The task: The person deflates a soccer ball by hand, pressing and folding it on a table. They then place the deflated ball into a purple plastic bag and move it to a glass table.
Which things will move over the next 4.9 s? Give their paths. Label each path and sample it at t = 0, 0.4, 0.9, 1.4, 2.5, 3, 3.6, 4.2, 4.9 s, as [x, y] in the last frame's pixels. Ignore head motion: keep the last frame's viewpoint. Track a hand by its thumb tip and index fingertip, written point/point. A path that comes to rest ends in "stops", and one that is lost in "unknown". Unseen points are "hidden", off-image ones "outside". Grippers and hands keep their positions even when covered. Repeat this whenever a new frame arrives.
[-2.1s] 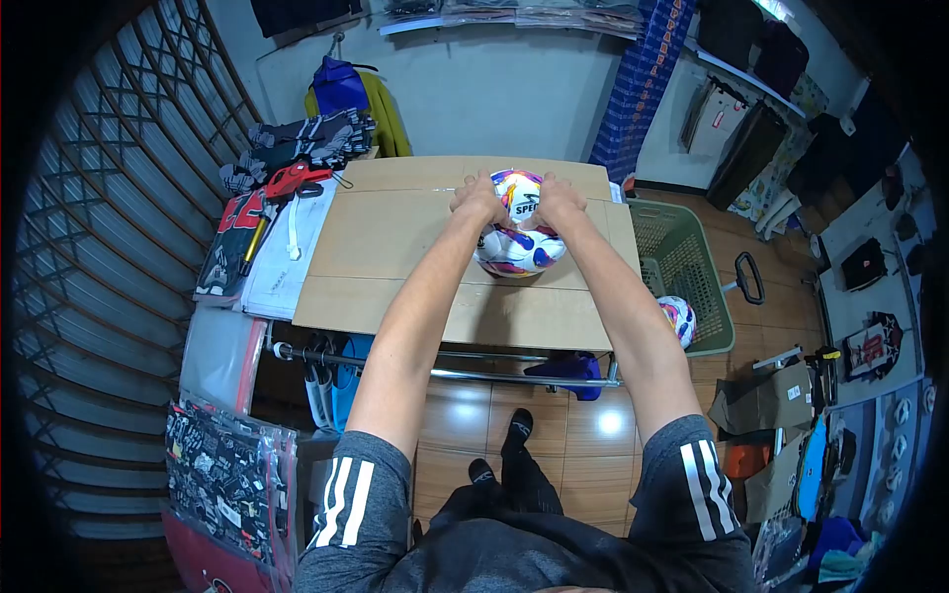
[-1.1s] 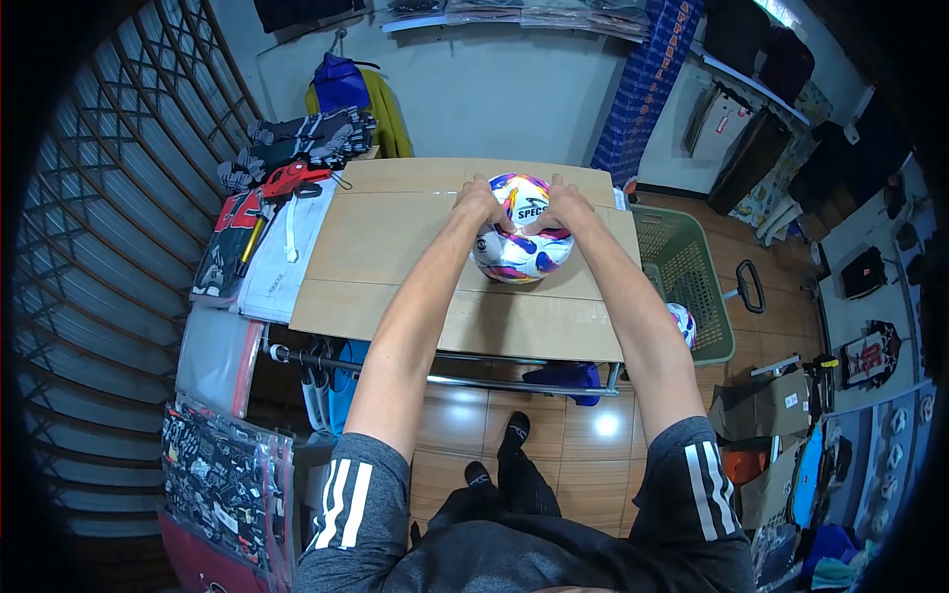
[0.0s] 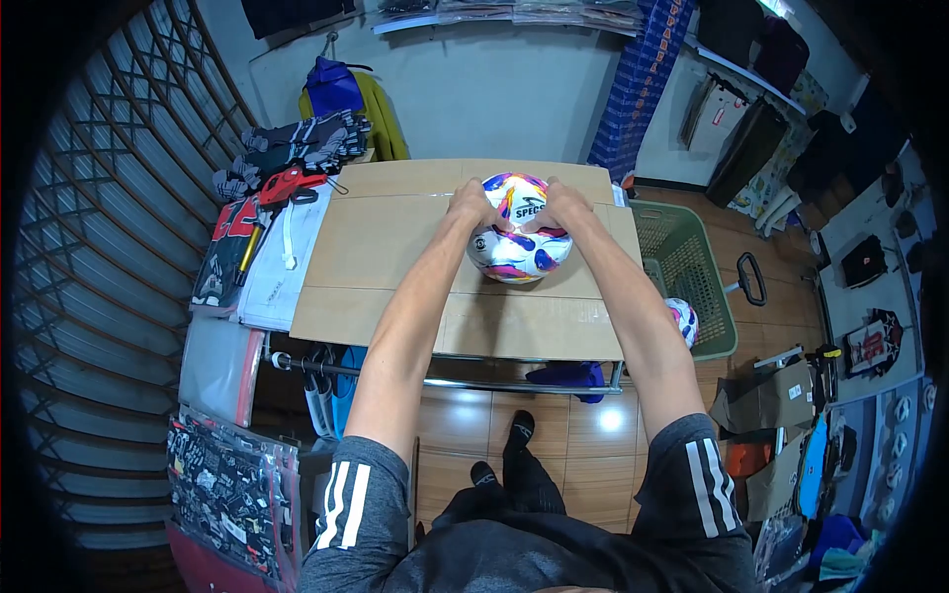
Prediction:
left hand: [507, 229]/[477, 193] [507, 230]/[478, 193] [509, 234]/[476, 195] [508, 233]/[474, 194] [507, 230]/[474, 192] [506, 229]/[472, 191] [511, 228]/[469, 191] [510, 230]/[471, 190] [507, 226]/[506, 226]
right hand: [527, 232]/[554, 190] [527, 234]/[553, 190] [529, 237]/[554, 193] [526, 235]/[552, 195] [525, 231]/[553, 192] [525, 231]/[553, 191] [531, 224]/[549, 181] [527, 227]/[531, 230] [533, 233]/[532, 231]

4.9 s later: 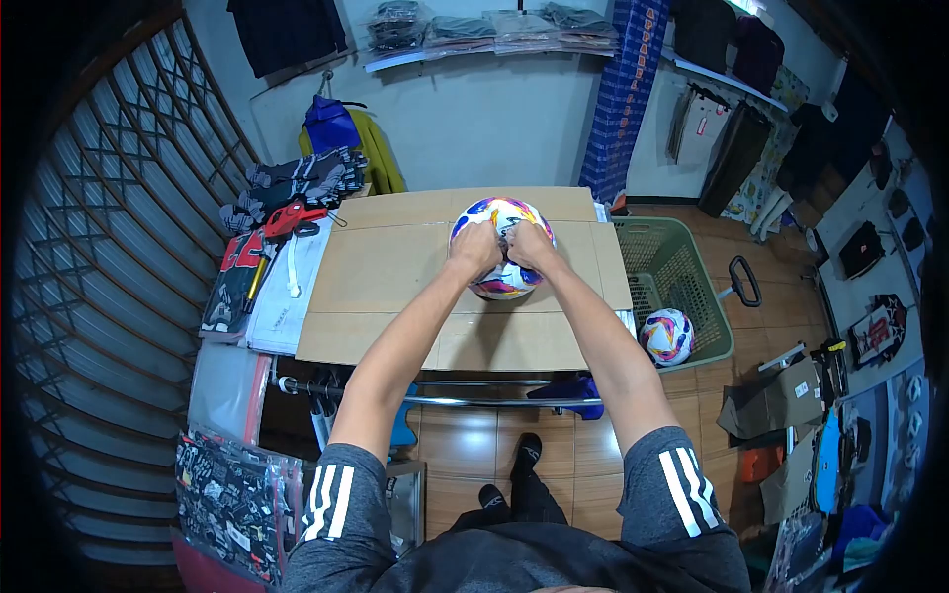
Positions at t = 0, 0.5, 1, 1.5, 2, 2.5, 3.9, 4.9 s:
left hand: [491, 247]/[490, 247] [497, 243]/[494, 246] [504, 235]/[489, 243] [501, 237]/[491, 241] [497, 229]/[489, 233] [497, 221]/[493, 228] stops
right hand: [516, 252]/[515, 251] [512, 242]/[518, 248] [506, 223]/[515, 239] [504, 218]/[514, 236] [503, 208]/[512, 226] [507, 216]/[515, 222] stops

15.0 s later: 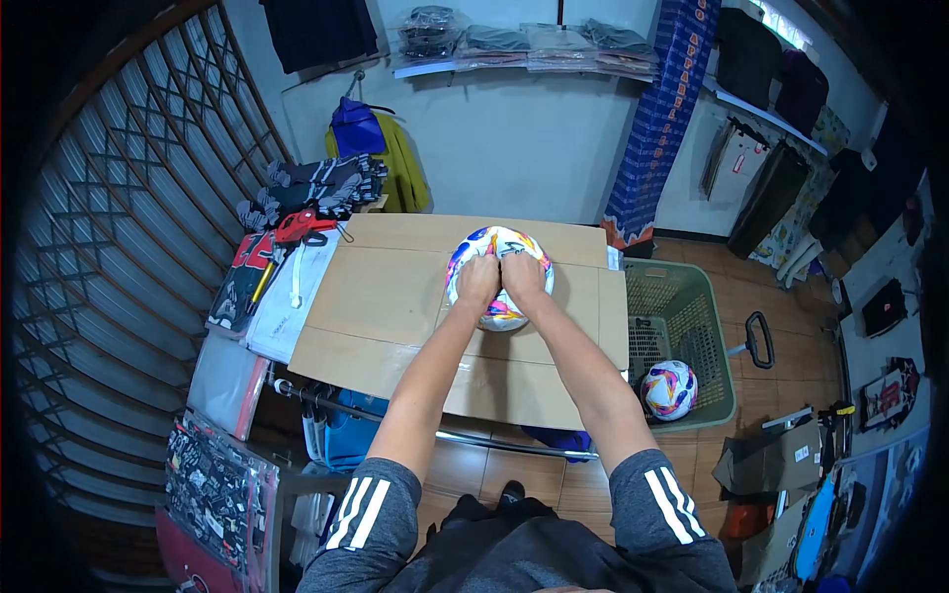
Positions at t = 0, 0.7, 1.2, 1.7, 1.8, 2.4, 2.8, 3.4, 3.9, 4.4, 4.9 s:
white soccer ball with colorful pattern: [500, 277] [500, 278] [501, 281] [526, 349] [531, 361] [533, 362] [531, 359] [530, 351] [532, 344] stops
right hand: [507, 265]/[509, 268] [508, 267]/[509, 270] [523, 276]/[536, 239] [554, 348]/[566, 309] [565, 355]/[581, 320] [544, 331]/[536, 354] [539, 337]/[537, 356] [536, 338]/[537, 357] [538, 334]/[538, 353] stops

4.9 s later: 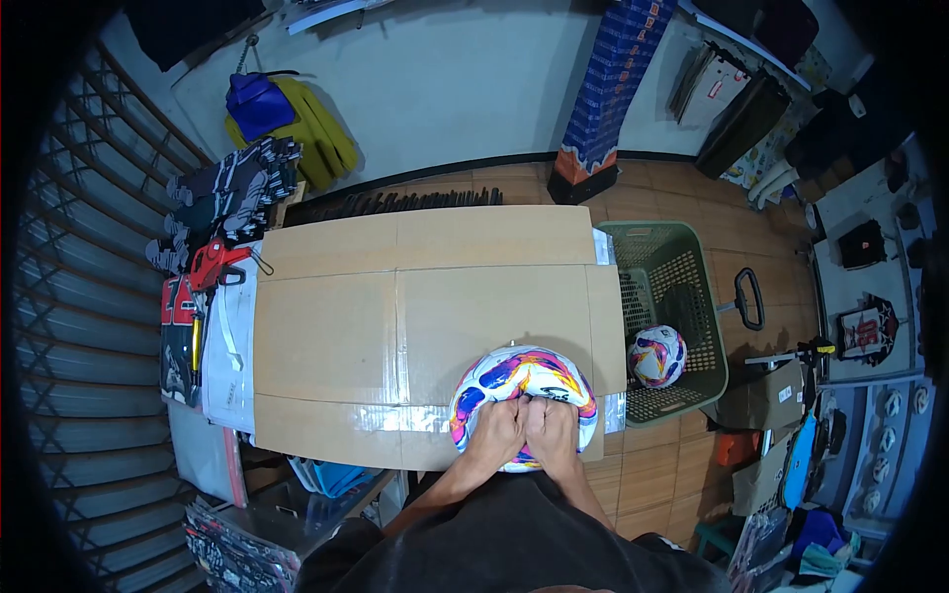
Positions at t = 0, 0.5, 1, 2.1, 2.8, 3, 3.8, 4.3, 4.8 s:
left hand: [527, 398]/[520, 415] [520, 428]/[508, 436] [521, 426]/[520, 431] [531, 419]/[528, 421] stops
right hand: [533, 400]/[534, 414] [537, 426]/[544, 431] [539, 426]/[537, 429] [537, 412]/[537, 412] stops

